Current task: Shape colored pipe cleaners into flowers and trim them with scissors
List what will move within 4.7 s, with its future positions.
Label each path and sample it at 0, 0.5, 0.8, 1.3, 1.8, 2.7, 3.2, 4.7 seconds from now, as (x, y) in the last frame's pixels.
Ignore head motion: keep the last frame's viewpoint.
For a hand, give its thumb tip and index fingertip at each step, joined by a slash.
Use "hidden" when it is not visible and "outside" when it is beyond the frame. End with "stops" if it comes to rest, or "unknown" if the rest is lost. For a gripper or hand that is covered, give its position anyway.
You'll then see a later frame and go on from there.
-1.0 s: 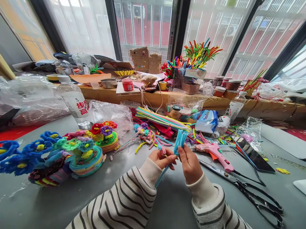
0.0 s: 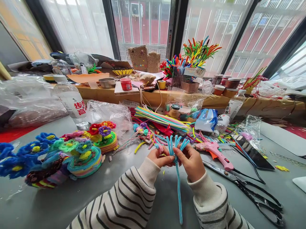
light blue pipe cleaner bundle: (175, 149) (176, 148) (178, 149) (181, 148) (181, 149) (185, 148) stops
left hand: (177, 158)/(168, 157) (179, 159)/(174, 158) (181, 162)/(176, 162) (180, 162)/(176, 165) (181, 160)/(178, 166) (178, 160)/(177, 158) (176, 163)/(179, 158) (178, 156)/(175, 162)
right hand: (174, 150)/(176, 152) (176, 148)/(178, 149) (173, 150)/(179, 155) (177, 147)/(180, 152) (177, 147)/(181, 152) (176, 148)/(181, 159) (177, 149)/(185, 161) (177, 150)/(181, 161)

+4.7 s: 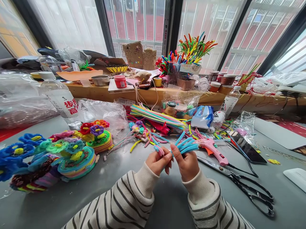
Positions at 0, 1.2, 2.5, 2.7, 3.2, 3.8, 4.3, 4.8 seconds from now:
light blue pipe cleaner bundle: (182, 146) (180, 146) (177, 144) (175, 149) (171, 146) (170, 146) (171, 147) (174, 144)
left hand: (173, 154)/(170, 160) (173, 152)/(170, 159) (172, 152)/(169, 158) (174, 156)/(172, 157) (171, 152)/(167, 154) (171, 150)/(168, 154) (172, 151)/(169, 154) (177, 156)/(174, 158)
right hand: (172, 147)/(176, 159) (173, 146)/(175, 156) (178, 141)/(178, 155) (175, 142)/(176, 152) (172, 145)/(175, 149) (173, 146)/(172, 142) (171, 146)/(174, 147) (172, 144)/(172, 146)

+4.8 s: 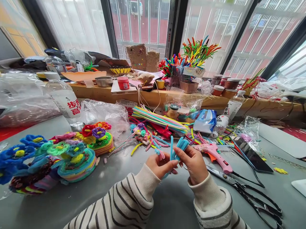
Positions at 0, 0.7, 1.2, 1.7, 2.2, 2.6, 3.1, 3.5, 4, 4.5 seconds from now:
light blue pipe cleaner bundle: (177, 149) (179, 150) (180, 150) (183, 149) (181, 144) (164, 151) (161, 151) (170, 160) (175, 152) (175, 151)
left hand: (180, 163)/(177, 164) (175, 156)/(175, 169) (173, 154)/(171, 161) (166, 154)/(166, 156) (160, 144)/(162, 142) (162, 142)/(165, 143) (167, 147)/(169, 148) (177, 159)/(175, 166) (171, 151)/(167, 166) unknown
right hand: (175, 149)/(175, 152) (173, 148)/(175, 161) (177, 144)/(175, 149) (186, 142)/(185, 145) (186, 141)/(185, 141) (169, 152)/(167, 147) (165, 156)/(160, 157) (175, 149)/(171, 150) (181, 145)/(175, 146) (181, 145)/(179, 149)

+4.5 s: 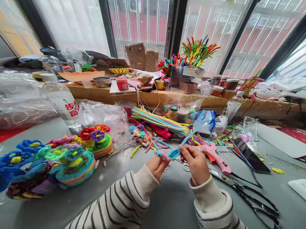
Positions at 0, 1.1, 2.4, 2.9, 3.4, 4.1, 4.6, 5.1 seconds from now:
light blue pipe cleaner bundle: (175, 153) (176, 156) (162, 136) (161, 135) (162, 135) (169, 149) (166, 157) (166, 158)
large black-handled scissors: (235, 186) (235, 186) (237, 186) (233, 183) (228, 179) (191, 132) (181, 137) (182, 136)
right hand: (180, 147)/(178, 151) (175, 151)/(170, 157) (265, 209)/(251, 197) unknown

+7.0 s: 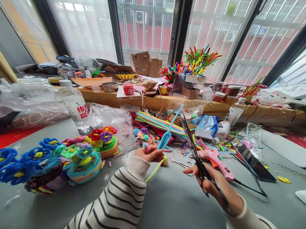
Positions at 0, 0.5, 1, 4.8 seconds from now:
light blue pipe cleaner bundle: (165, 139) (167, 139) (175, 147) (168, 148)
large black-handled scissors: (197, 159) (201, 184) (197, 185) (170, 182)
left hand: (164, 150)/(162, 150) (165, 151)/(164, 149) (170, 157)/(170, 157) (160, 149)/(159, 159)
right hand: (204, 182)/(193, 175) (215, 228)/(201, 204) (207, 228)/(198, 207) (177, 217)/(176, 213)

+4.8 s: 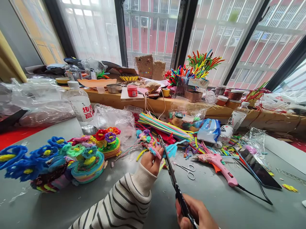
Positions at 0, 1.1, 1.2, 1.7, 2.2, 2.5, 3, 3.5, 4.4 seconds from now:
light blue pipe cleaner bundle: (171, 151) (173, 152) (174, 168) stops
large black-handled scissors: (175, 184) (178, 183) (180, 182) (220, 191) (236, 204) (234, 205) stops
left hand: (163, 152)/(162, 162) (165, 153)/(161, 163) (165, 152)/(159, 162) (150, 143)/(147, 152) unknown
right hand: (181, 222)/(179, 218) (189, 216)/(184, 212) (184, 207)/(186, 211) (220, 218)/(226, 216) outside/(245, 217) (245, 221)/(242, 215) (156, 169)/(157, 157) (170, 161)/(168, 161) (180, 158)/(175, 157)

